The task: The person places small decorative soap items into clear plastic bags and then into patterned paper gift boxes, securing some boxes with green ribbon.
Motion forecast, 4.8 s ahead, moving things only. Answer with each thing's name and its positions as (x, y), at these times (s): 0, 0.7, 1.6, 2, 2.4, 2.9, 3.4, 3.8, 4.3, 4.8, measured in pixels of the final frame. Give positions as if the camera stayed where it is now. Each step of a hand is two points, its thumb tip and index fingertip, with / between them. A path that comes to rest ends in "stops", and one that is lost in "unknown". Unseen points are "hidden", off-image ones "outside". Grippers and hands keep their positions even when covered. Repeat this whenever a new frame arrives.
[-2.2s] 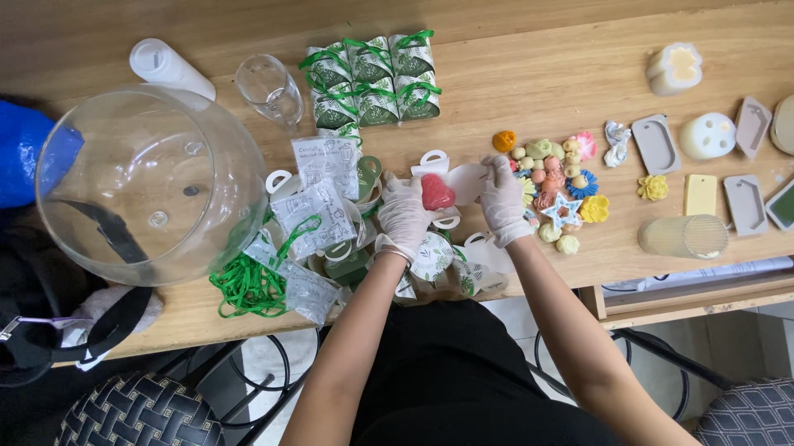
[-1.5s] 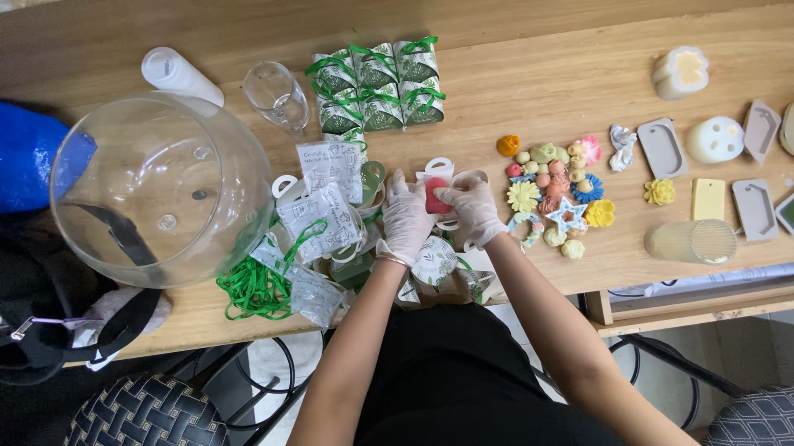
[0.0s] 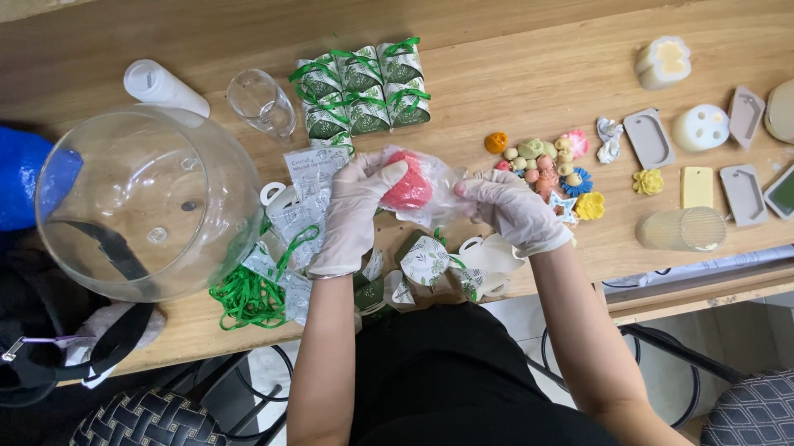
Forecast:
red heart soap: (407, 183) (425, 184) (528, 113) (516, 108) (532, 114) stops
clear plastic bag: (424, 187) (410, 175) (281, 242) (276, 236) (258, 256) stops
green and white paper gift box: (333, 145) (333, 145) (333, 145) (333, 145) (333, 145) (324, 133) (363, 143) (423, 159) (433, 152) (438, 161)
green ribbon: (337, 140) (337, 140) (337, 140) (337, 140) (337, 140) (368, 144) (399, 149) (424, 153) (433, 141) (445, 136)
clear printed plastic bag: (316, 170) (316, 170) (316, 170) (316, 170) (316, 170) (316, 170) (344, 168) (326, 165) (304, 161) (304, 161)
left hand: (401, 166)/(397, 158) (396, 162)/(396, 156) (274, 276)/(246, 241) (281, 276)/(269, 251) (265, 258)/(256, 252) (353, 134)/(337, 128) (378, 138)/(377, 140) (396, 171)/(395, 117) (431, 170)/(426, 131) (434, 160)/(428, 148)
right hand: (462, 182)/(459, 185) (447, 198)/(427, 174) (543, 88)/(544, 97) (530, 96)/(533, 94) (432, 161)/(431, 148) (407, 219)/(411, 182) (437, 166)/(438, 152) (425, 164)/(424, 126) (441, 141)/(438, 133) (468, 108)/(461, 113)

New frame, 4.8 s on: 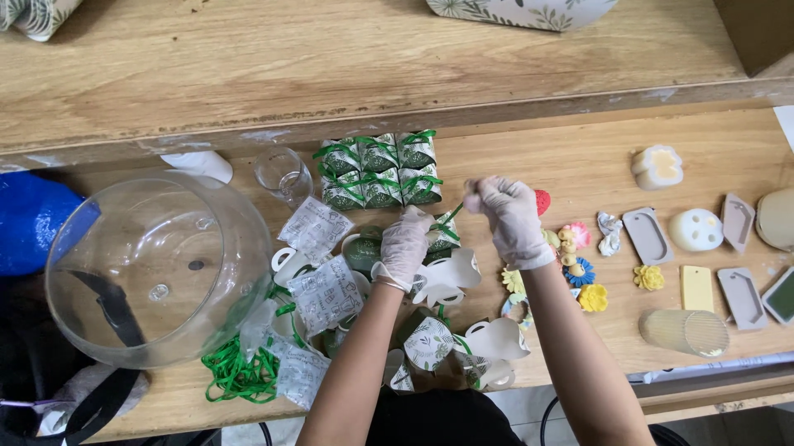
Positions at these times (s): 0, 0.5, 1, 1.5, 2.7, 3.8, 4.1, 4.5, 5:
green and white paper gift box: (440, 235) (434, 242) (441, 250) (440, 256) (432, 253) (447, 251) (444, 251) (433, 249) (433, 249)
green ribbon: (448, 218) (451, 212) (454, 217) (450, 221) (445, 220) (452, 225) (456, 229) (467, 263) (302, 282)
left hand: (436, 235)/(431, 224) (433, 226)/(426, 227) (431, 239)/(439, 229) (442, 239)/(438, 229) (438, 231)/(433, 225) (443, 239)/(439, 215) (445, 241)/(440, 216) (453, 276)/(429, 210) (312, 294)/(299, 276)
right hand: (470, 195)/(463, 199) (465, 223)/(481, 209) (449, 235)/(454, 229) (448, 244)/(452, 235) (441, 241)/(448, 241) (454, 239)/(459, 240) (482, 225)/(481, 229) (472, 232)/(478, 231) (452, 220)/(454, 211)

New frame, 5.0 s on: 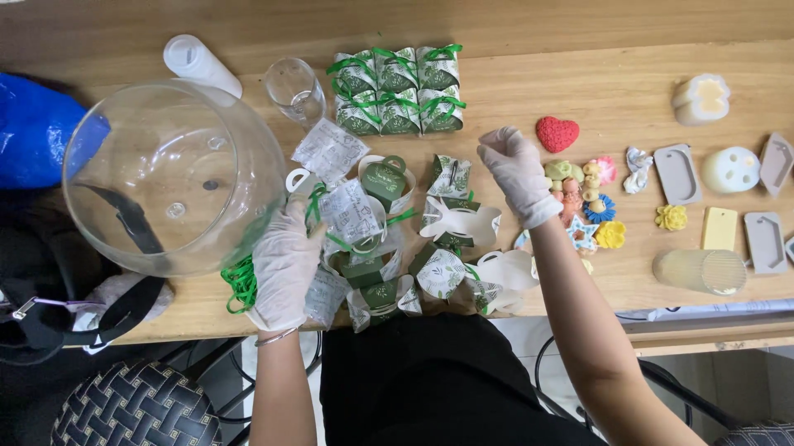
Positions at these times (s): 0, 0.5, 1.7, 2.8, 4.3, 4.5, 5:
green and white paper gift box: (450, 177) (451, 175) (451, 175) (472, 189) (487, 178) stops
beige flower soap: hidden hidden hidden (452, 162) (440, 165) (441, 170) (462, 189)
clear plastic bag: hidden hidden hidden (446, 164) (457, 166) (456, 172) (465, 175)
left hand: (327, 218)/(314, 197) (460, 194)/(442, 169) (438, 174)/(437, 163) (433, 161)/(425, 157) (435, 168)/(426, 145) (434, 167)/(428, 150) (454, 177)/(445, 169)
right hand: (478, 151)/(480, 142) (451, 158)/(455, 147) (443, 172)/(459, 154) (508, 177)/(512, 165) (493, 180)/(495, 158) (501, 184)/(499, 164) (488, 190)/(477, 176)

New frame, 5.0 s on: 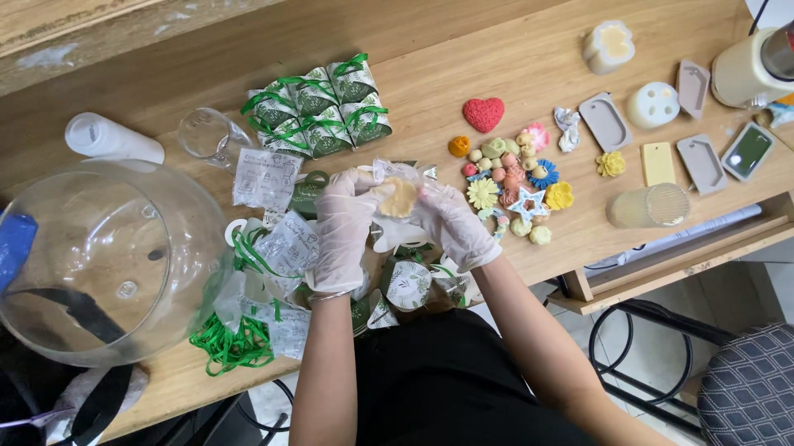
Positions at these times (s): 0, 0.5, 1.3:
beige flower soap: (397, 197) (454, 162) (480, 140)
clear plastic bag: (396, 183) (353, 166) (355, 173)
left hand: (385, 187)/(375, 182) (333, 178)/(291, 139) (364, 198)/(350, 170)
right hand: (422, 193)/(408, 181) (480, 165)/(476, 155) (495, 152)/(475, 138)

